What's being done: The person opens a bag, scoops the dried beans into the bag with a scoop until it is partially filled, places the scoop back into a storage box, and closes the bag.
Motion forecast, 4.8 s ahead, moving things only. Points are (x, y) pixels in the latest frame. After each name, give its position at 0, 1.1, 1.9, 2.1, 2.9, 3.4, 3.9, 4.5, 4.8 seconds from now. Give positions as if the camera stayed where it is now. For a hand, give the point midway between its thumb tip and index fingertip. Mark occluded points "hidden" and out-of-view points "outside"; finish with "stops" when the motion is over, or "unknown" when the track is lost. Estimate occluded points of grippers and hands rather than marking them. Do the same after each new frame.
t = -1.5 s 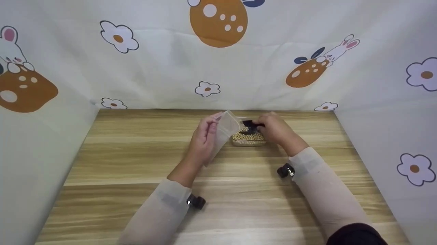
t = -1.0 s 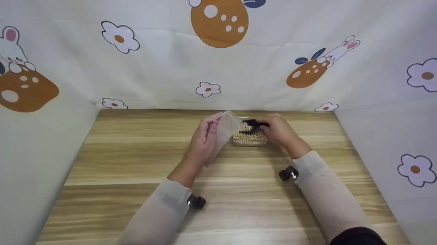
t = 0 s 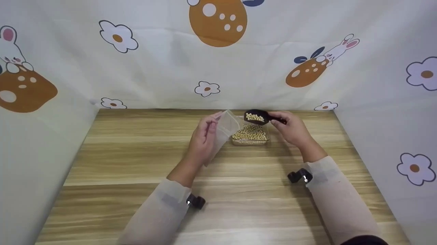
black plastic scoop: (258, 117) (245, 115) (242, 117) (245, 116) (265, 118) (264, 128) (261, 132) (258, 133) (257, 133)
right hand: (267, 119) (255, 115) (252, 115) (256, 114) (276, 119) (272, 128) (267, 131) (263, 133) (262, 133)

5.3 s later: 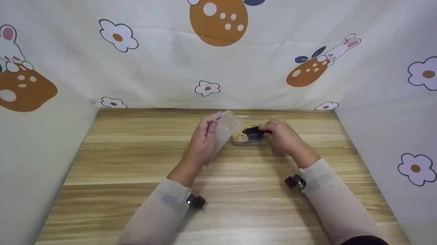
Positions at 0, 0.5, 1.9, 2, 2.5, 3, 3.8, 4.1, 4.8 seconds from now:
black plastic scoop: (255, 133) (250, 134) (256, 130) (257, 129) (262, 121) (259, 115) (241, 115) (240, 115) (249, 113)
right hand: (259, 133) (254, 134) (264, 131) (266, 130) (271, 123) (270, 118) (251, 113) (249, 113) (259, 113)

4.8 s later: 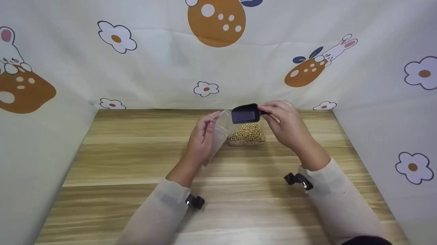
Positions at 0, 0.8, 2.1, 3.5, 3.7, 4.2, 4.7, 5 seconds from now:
black plastic scoop: (247, 114) (259, 117) (251, 126) (247, 127) (246, 127) (245, 127) (249, 123) (252, 120)
right hand: (258, 113) (268, 117) (256, 124) (251, 127) (249, 127) (249, 127) (256, 126) (260, 124)

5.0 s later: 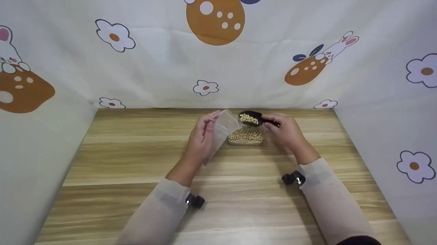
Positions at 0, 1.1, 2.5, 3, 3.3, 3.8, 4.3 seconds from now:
black plastic scoop: (252, 118) (239, 115) (249, 112) (261, 122) (258, 126) (255, 132) (254, 131)
right hand: (260, 123) (248, 115) (259, 112) (269, 121) (266, 125) (260, 129) (260, 129)

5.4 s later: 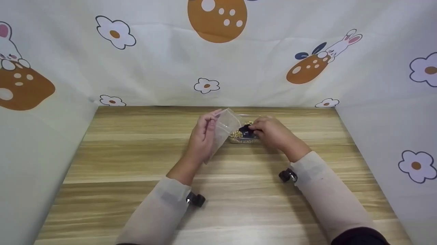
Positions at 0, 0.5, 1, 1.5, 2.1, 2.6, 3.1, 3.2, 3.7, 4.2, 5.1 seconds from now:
black plastic scoop: (247, 131) (245, 131) (250, 126) (254, 123) (255, 109) (247, 110) (239, 112) (238, 113) (242, 112) (260, 108) (255, 122)
right hand: (249, 131) (248, 131) (256, 128) (260, 124) (265, 111) (257, 110) (248, 110) (247, 110) (251, 110) (269, 108) (261, 120)

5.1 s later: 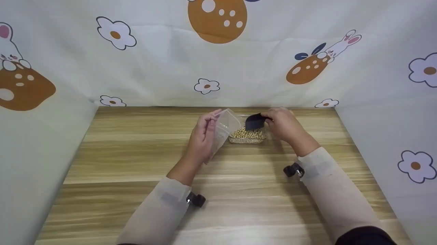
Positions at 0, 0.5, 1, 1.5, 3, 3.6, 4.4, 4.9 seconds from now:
black plastic scoop: (255, 122) (253, 123) (249, 125) (245, 126) (257, 111) (250, 111) (240, 115) (244, 114)
right hand: (261, 120) (258, 122) (253, 124) (247, 125) (266, 113) (259, 111) (249, 113) (253, 112)

